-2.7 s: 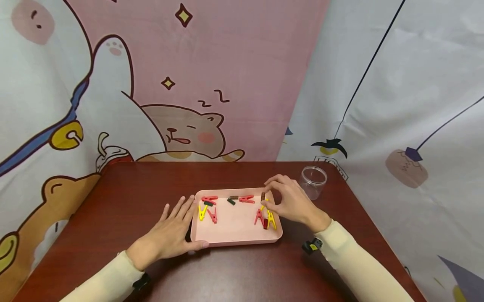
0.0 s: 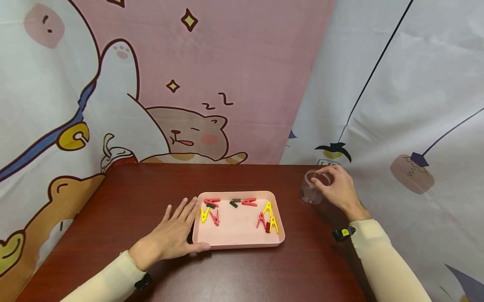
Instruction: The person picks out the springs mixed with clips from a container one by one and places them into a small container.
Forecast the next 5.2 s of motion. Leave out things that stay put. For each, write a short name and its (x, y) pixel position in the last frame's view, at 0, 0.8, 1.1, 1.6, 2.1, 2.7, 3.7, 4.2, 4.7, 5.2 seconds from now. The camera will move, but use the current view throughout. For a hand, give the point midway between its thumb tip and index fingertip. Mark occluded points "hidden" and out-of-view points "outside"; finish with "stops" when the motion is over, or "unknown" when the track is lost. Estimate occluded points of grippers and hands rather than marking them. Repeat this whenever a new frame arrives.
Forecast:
right hand: (322, 177) (322, 178) (322, 178) (322, 175) (322, 175) (318, 178) (294, 190) (284, 200) (276, 209) (272, 216)

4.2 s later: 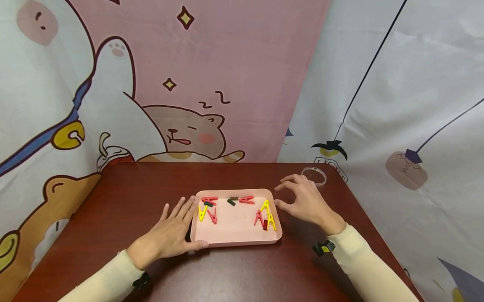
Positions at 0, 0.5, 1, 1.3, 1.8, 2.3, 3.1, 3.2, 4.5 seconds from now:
red spring: (265, 224) (265, 224) (265, 224) (265, 224) (265, 222) (266, 221) (266, 221) (266, 220) (267, 212)
right hand: (281, 197) (273, 206) (270, 214) (271, 218) (271, 225) (271, 229) (272, 227) (272, 226) (273, 216)

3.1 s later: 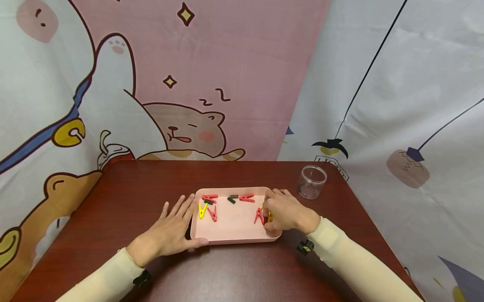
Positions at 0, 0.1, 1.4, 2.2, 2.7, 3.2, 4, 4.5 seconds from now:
red spring: (266, 219) (266, 218) (267, 211) (275, 197) (282, 193) (286, 185) (295, 177) (302, 174)
right hand: (272, 225) (272, 225) (273, 214) (281, 201) (288, 196) (293, 188) (303, 181) (308, 177)

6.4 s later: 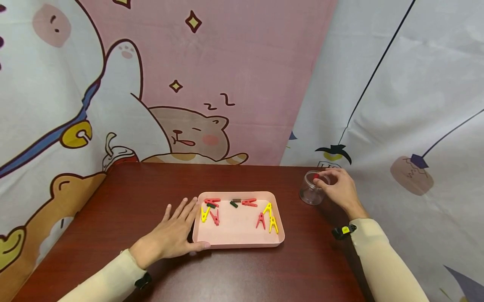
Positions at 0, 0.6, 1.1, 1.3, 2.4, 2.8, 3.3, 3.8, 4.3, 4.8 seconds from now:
red spring: (317, 176) (317, 197) stops
right hand: (323, 178) (323, 174) (324, 174) (324, 174) (307, 176) (292, 177) (274, 184) (255, 190) (239, 194) (229, 198)

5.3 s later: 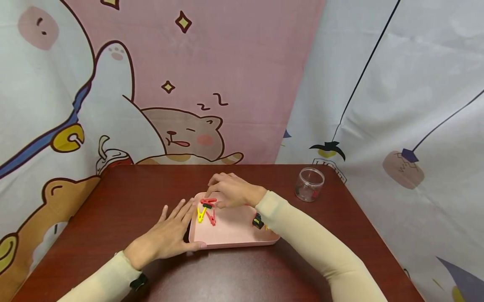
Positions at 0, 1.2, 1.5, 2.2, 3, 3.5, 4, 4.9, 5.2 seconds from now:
green spring: (207, 206) (208, 206) (209, 206) (211, 206) (211, 204) (213, 201) (217, 198) (229, 193) (235, 191)
right hand: (216, 202) (212, 207) (215, 208) (217, 209) (216, 206) (218, 203) (223, 200) (234, 195) (240, 194)

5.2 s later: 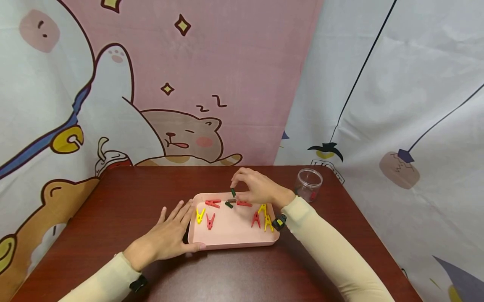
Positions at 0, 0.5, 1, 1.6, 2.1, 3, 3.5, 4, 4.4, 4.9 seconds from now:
green spring: (234, 192) (240, 190) (245, 187) (253, 185) (262, 182) (278, 179) (287, 178) (294, 178) (301, 176) (307, 174)
right hand: (239, 194) (246, 192) (251, 190) (258, 187) (268, 184) (284, 181) (293, 180) (300, 181) (308, 179) (313, 176)

